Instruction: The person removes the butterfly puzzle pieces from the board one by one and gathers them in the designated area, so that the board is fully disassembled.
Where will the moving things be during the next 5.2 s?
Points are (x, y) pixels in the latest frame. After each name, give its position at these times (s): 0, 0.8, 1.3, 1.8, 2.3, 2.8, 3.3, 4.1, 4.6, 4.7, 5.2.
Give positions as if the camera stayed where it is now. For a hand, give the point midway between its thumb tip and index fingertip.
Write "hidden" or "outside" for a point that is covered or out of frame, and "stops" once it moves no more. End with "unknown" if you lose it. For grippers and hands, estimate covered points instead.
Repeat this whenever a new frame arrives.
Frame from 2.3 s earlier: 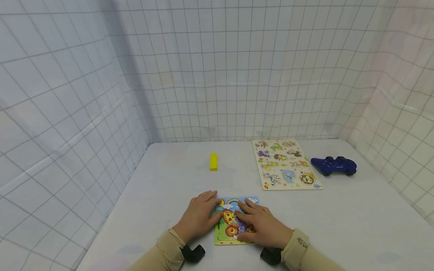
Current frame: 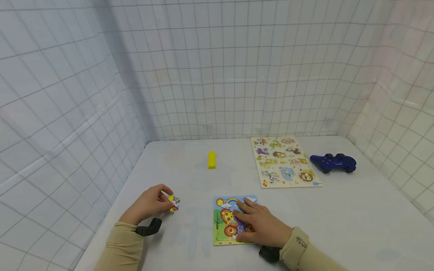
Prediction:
blue puzzle piece with rainbow: (234, 203) (234, 203) (234, 203) (234, 203) (234, 203) (234, 203) (236, 204) (198, 193) (187, 202) stops
left hand: (166, 200) (160, 202) (160, 201) (167, 194) (220, 203) (222, 205) (222, 202) (183, 191) (172, 199) stops

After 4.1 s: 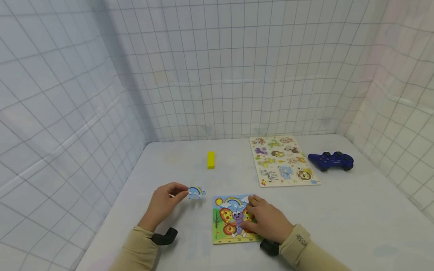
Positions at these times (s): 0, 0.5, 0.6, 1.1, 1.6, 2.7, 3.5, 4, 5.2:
blue puzzle piece with rainbow: (197, 193) (186, 202) (186, 202) (183, 202) stops
left hand: (182, 192) (172, 199) (172, 201) (170, 199) (169, 200) (172, 201) (231, 202) (234, 206) (236, 205)
right hand: (236, 217) (236, 217) (236, 217) (236, 216) (236, 216) (236, 216) (237, 213) (239, 212) (242, 208)

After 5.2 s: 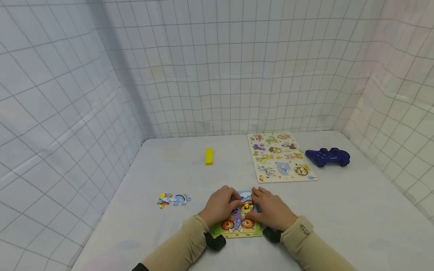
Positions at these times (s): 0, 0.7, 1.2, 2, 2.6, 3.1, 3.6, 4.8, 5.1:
puzzle piece with cloud and wing tip: (247, 198) (244, 195) (222, 189) (199, 197) (199, 198) (199, 198) (199, 194) stops
left hand: (235, 201) (231, 197) (209, 191) (188, 200) (188, 201) (188, 200) (210, 211) (214, 218) (214, 211)

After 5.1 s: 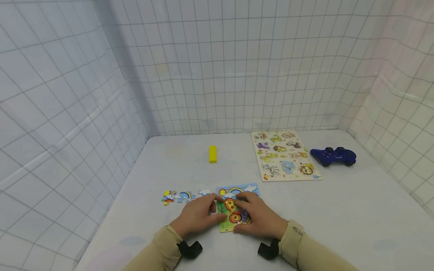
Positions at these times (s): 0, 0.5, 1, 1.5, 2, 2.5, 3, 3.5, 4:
green puzzle piece with yellow spotted wing: (227, 205) (227, 205) (227, 205) (227, 205) (229, 204) (230, 204) (229, 203) (204, 196) (173, 208)
left hand: (218, 209) (218, 207) (218, 205) (218, 205) (219, 205) (219, 203) (217, 202) (193, 196) (161, 207)

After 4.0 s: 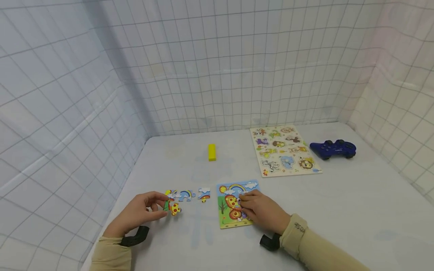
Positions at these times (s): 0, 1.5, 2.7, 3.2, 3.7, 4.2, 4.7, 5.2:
green puzzle piece with yellow spotted wing: (173, 208) (166, 214) stops
left hand: (162, 207) (155, 214) (225, 203) (225, 203) (225, 201) (226, 199) (228, 198) (229, 195)
right hand: (233, 207) (232, 207) (232, 209) (241, 195) (244, 199) stops

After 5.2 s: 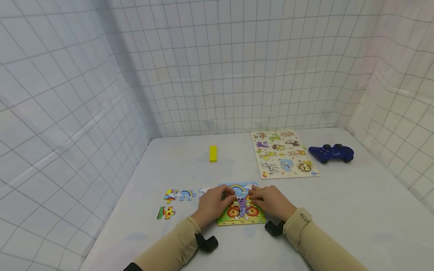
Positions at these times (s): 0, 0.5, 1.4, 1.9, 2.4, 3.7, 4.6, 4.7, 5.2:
puzzle piece with purple butterfly face: (241, 202) (241, 202) (231, 206) (185, 210) stops
left hand: (228, 195) (229, 195) (219, 197) (175, 203) (174, 206) (225, 200) (238, 200) stops
right hand: (242, 200) (242, 200) (242, 200) (243, 201) (243, 201) (244, 201) (247, 191) stops

